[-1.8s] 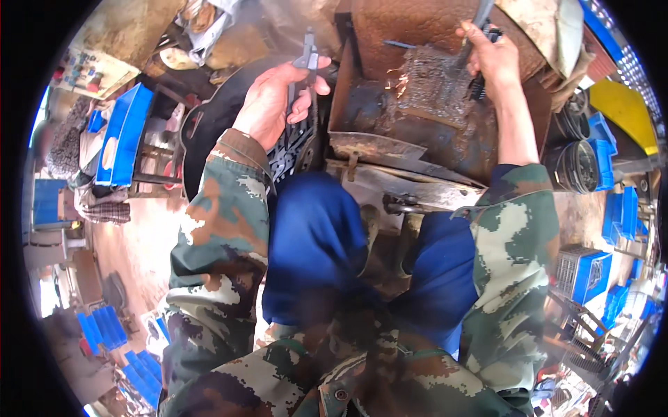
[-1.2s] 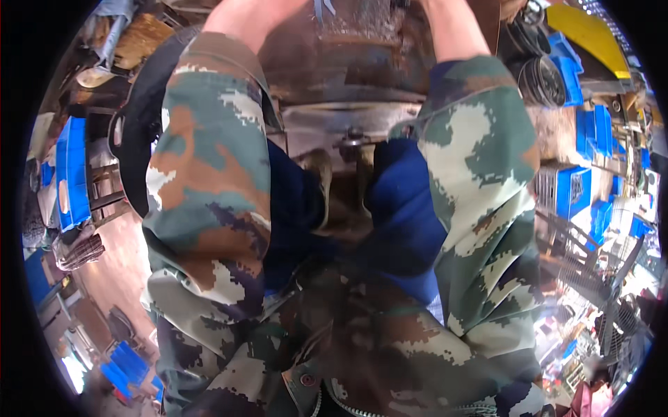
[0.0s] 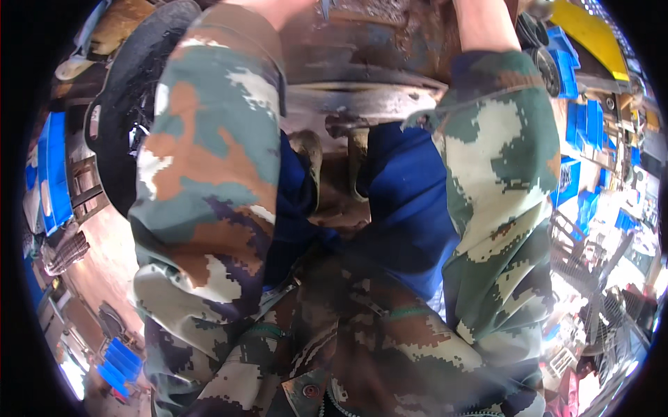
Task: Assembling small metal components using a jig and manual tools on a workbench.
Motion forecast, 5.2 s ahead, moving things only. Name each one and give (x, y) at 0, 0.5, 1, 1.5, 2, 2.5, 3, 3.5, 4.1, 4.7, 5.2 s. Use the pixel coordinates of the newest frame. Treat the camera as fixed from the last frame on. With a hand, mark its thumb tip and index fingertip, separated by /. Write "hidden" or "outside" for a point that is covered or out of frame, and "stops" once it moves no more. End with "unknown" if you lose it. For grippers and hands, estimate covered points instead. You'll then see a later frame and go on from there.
hinged jig plate with steel rod handle: hidden outside outside outside outside (379, 0) (390, 75) stops
bunch of dark metal plier blanks: hidden outside outside outside outside (431, 10) (411, 95) (454, 35) (454, 32) (479, 48) (478, 47)
flat dark metal plier blank: outside outside outside outside outside outside outside outside outside (466, 5) hidden
flat dark metal plier blank: hidden outside outside outside outside outside outside outside outside (371, 1) outside
left hand: outside outside outside outside outside outside (333, 4)/outside outside outside outside/(346, 8) outside
right hand: outside outside outside outside outside (398, 26)/(400, 9) (405, 108)/(385, 83) outside outside outside outside/(478, 2)

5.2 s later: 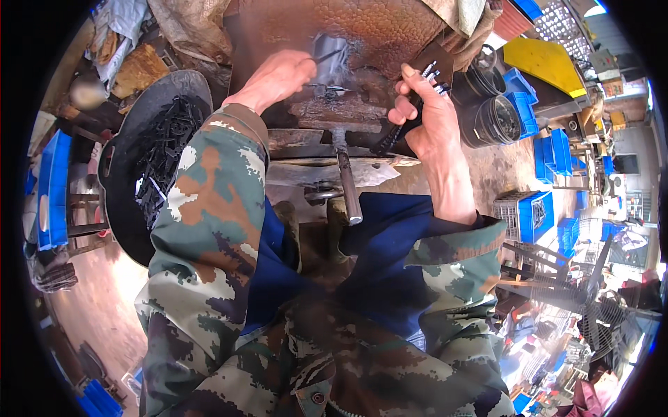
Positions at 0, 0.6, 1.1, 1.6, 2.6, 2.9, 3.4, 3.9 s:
hinged jig plate with steel rod handle: (340, 146) (342, 138) (330, 103) (367, 43) (346, 53) stops
bunch of dark metal plier blanks: (410, 113) (366, 174) (367, 113) (406, 54) (428, 43) (425, 55) (444, 114) (446, 126)
flat dark metal plier blank: (324, 58) (295, 54) (309, 36) (327, 14) outside (350, 10) (419, 41) (447, 70)
left hand: (310, 66)/(310, 75) (287, 64)/(286, 76) (266, 45)/(270, 46) (320, 27)/(323, 33) (353, 16)/(374, 20) (359, 25)/(379, 28) (438, 61)/(437, 64) (461, 97)/(459, 93)
right hand: (412, 71)/(408, 75) (358, 177)/(346, 159) (338, 123)/(340, 98) (381, 17)/(378, 19) (440, 10)/(419, 9) (442, 20)/(419, 21) (418, 105)/(414, 102) (420, 132)/(422, 111)

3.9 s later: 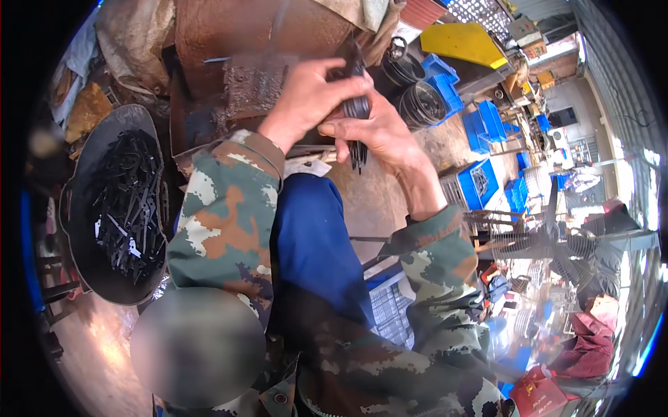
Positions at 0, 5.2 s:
bunch of dark metal plier blanks: (356, 113) (412, 343)
right hand: (333, 123)/(333, 105) (398, 344)/(404, 340)

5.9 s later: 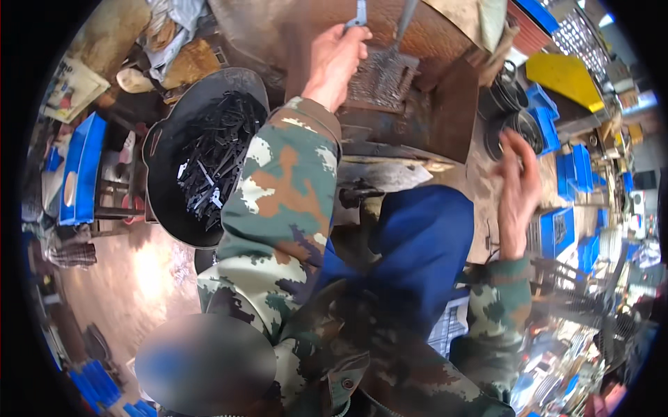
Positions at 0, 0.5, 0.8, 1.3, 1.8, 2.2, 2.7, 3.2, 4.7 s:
hinged jig plate with steel rod handle: (390, 57) (400, 61) (389, 60) (383, 64) (377, 68) (420, 44) (412, 41) (419, 35) (387, 143)
flat dark metal plier blank: (357, 21) outside outside outside (278, 15) (379, 40) (391, 33) (388, 34) (360, 87)
left hand: (369, 33)/(372, 36) (341, 1)/(353, 5) (271, 27)/outside (337, 60)/outside (323, 3)/outside (387, 42)/(381, 46) (383, 39)/(391, 45) (382, 41)/(392, 43) (352, 92)/(348, 90)
right hand: (511, 153)/(513, 138) (401, 29)/(408, 29) (398, 28)/(402, 32) (399, 29)/(402, 28) (391, 29)/(394, 29) (406, 31)/(409, 25) (413, 29)/(416, 26) (414, 28)/(418, 24) (421, 111)/(416, 103)

